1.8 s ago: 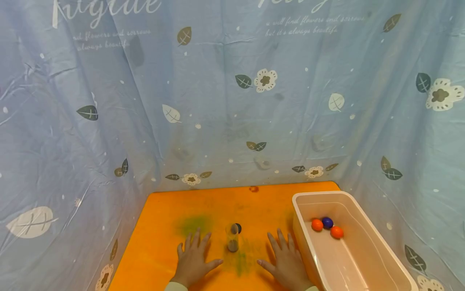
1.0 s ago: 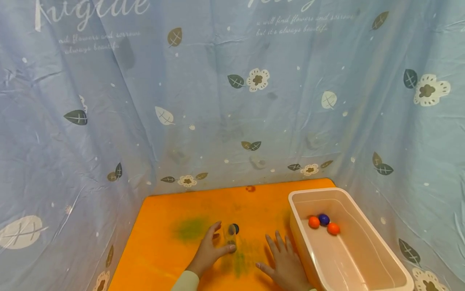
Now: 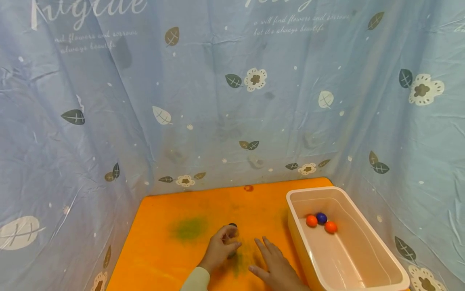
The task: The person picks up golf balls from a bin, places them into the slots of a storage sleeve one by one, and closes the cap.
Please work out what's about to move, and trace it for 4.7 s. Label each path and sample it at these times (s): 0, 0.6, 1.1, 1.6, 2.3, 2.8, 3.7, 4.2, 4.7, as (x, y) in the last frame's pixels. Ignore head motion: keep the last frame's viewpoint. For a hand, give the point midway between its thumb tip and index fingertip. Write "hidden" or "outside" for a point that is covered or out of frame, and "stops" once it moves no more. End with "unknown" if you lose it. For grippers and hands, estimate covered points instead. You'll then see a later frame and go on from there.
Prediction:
clear plastic storage sleeve: (230, 242) (231, 245) (228, 248) (227, 250) (227, 249) (224, 249) (223, 250) stops
orange golf ball: (311, 221) (311, 221) (311, 221) (311, 221) (311, 221) (311, 221) (305, 219) (306, 214) (304, 194)
left hand: (241, 237) (242, 246) (238, 248) (237, 247) (240, 246) (237, 246) (235, 247) (237, 248) (239, 251)
right hand: (253, 254) (253, 230) (300, 186) (309, 183) (306, 207) (306, 215) (303, 223) (303, 216) (300, 193)

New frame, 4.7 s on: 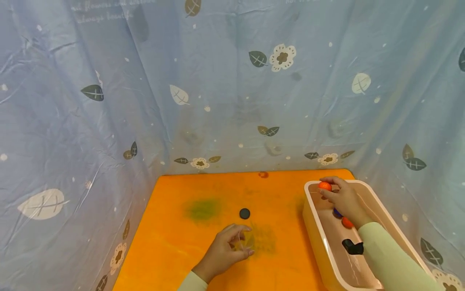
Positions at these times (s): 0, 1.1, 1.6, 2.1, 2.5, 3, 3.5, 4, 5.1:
orange golf ball: (325, 187) (288, 192) (255, 226) (252, 235) (252, 236) (238, 247) stops
right hand: (322, 186) (286, 193) (253, 228) (249, 238) (248, 239) (252, 235) (268, 208) (298, 180) (328, 191)

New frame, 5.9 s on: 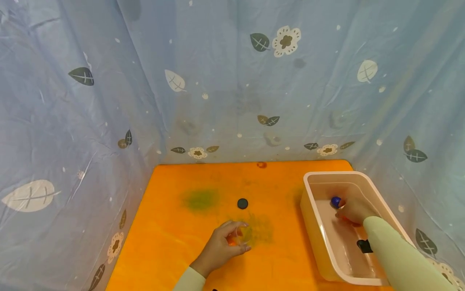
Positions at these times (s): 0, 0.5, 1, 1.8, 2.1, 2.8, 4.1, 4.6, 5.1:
orange golf ball: hidden hidden hidden (363, 178) (380, 159) (349, 172) (265, 232) (260, 237) (245, 245)

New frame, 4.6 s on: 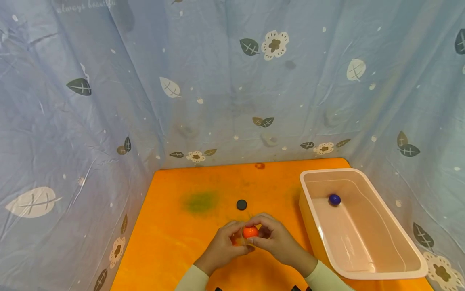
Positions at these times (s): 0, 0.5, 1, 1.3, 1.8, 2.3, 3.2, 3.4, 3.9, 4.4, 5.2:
orange golf ball: (250, 232) (238, 241) (238, 242) (237, 242) (238, 243) (237, 243) stops
blue golf ball: (334, 199) (334, 199) (334, 199) (334, 199) (334, 199) (334, 199) (334, 199) (334, 199) (329, 200) (328, 199) (338, 184)
right hand: (248, 235) (249, 233) (256, 221) (276, 202) (312, 175) (330, 168) (331, 193) (330, 198) (331, 206) (332, 206) (334, 184)

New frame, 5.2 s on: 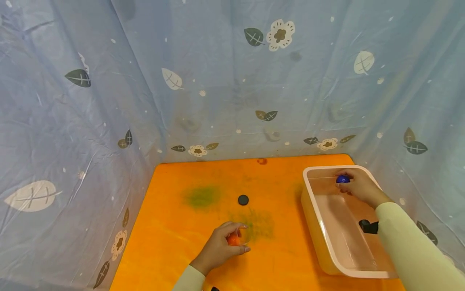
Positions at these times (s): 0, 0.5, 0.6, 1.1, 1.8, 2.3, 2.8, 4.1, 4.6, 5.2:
orange golf ball: (234, 238) (235, 240) (235, 240) (239, 236) (240, 236) (240, 236) (240, 237) (229, 239) (226, 239) (225, 242)
blue golf ball: (343, 180) (336, 170) (332, 170) (308, 169) (272, 207) (259, 225) (254, 230) (239, 233) (235, 233) (233, 236)
right hand: (338, 181) (332, 167) (328, 166) (303, 171) (265, 212) (251, 230) (249, 233) (247, 194) (247, 195) (245, 202)

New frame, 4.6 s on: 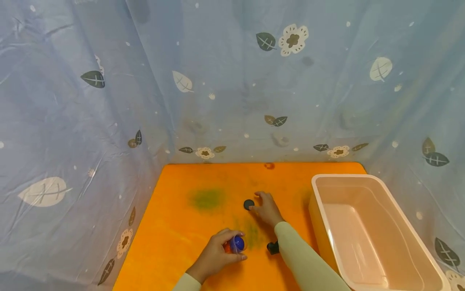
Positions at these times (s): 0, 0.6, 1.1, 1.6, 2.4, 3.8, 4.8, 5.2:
black round cap: (248, 205) (247, 205) (246, 205) (246, 205) (251, 200) (247, 210) (242, 235) (242, 236)
right hand: (253, 201) (250, 207) (247, 205) (245, 207) (249, 200) (244, 212) (238, 235) (239, 236)

